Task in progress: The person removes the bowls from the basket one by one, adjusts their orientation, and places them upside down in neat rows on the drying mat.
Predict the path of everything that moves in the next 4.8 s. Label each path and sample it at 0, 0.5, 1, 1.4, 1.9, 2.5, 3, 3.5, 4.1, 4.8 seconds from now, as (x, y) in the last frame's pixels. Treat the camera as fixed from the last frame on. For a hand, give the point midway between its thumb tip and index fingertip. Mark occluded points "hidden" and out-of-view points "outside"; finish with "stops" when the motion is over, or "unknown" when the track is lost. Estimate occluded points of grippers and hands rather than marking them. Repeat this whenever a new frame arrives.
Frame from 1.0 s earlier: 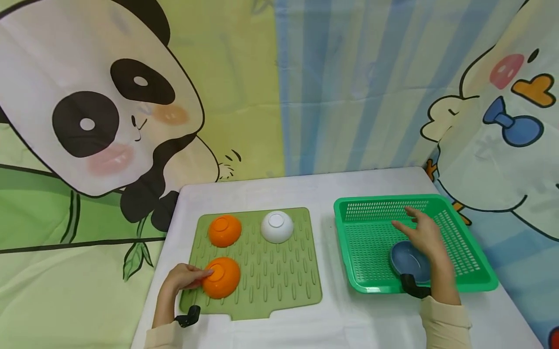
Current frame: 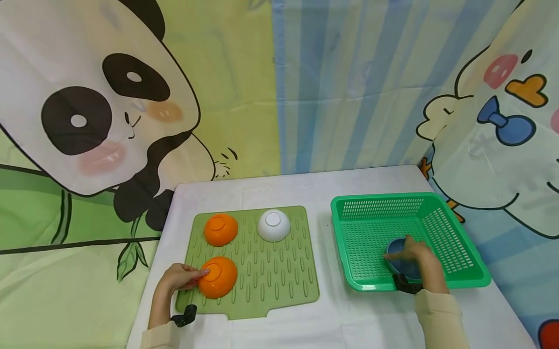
blue bowl: (405, 258) (406, 259) (406, 259) (403, 246) (382, 212) (334, 201) (311, 207) (309, 206) (301, 216) (299, 217)
left hand: (200, 277) (200, 277) (200, 277) (200, 277) (200, 278) (201, 276) (199, 276) (208, 244) (282, 220) (286, 221)
right hand: (397, 247) (399, 248) (399, 248) (396, 233) (378, 201) (334, 193) (312, 202) (311, 201) (303, 210) (302, 211)

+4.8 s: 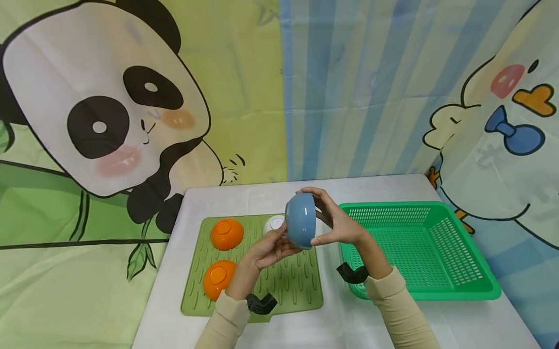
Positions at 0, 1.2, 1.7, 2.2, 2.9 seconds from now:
blue bowl: (300, 220) (284, 239) (280, 241) (278, 267) (281, 277)
left hand: (289, 225) (269, 233) (264, 232) (263, 257) (267, 266)
right hand: (304, 215) (287, 238) (281, 241) (278, 268) (282, 278)

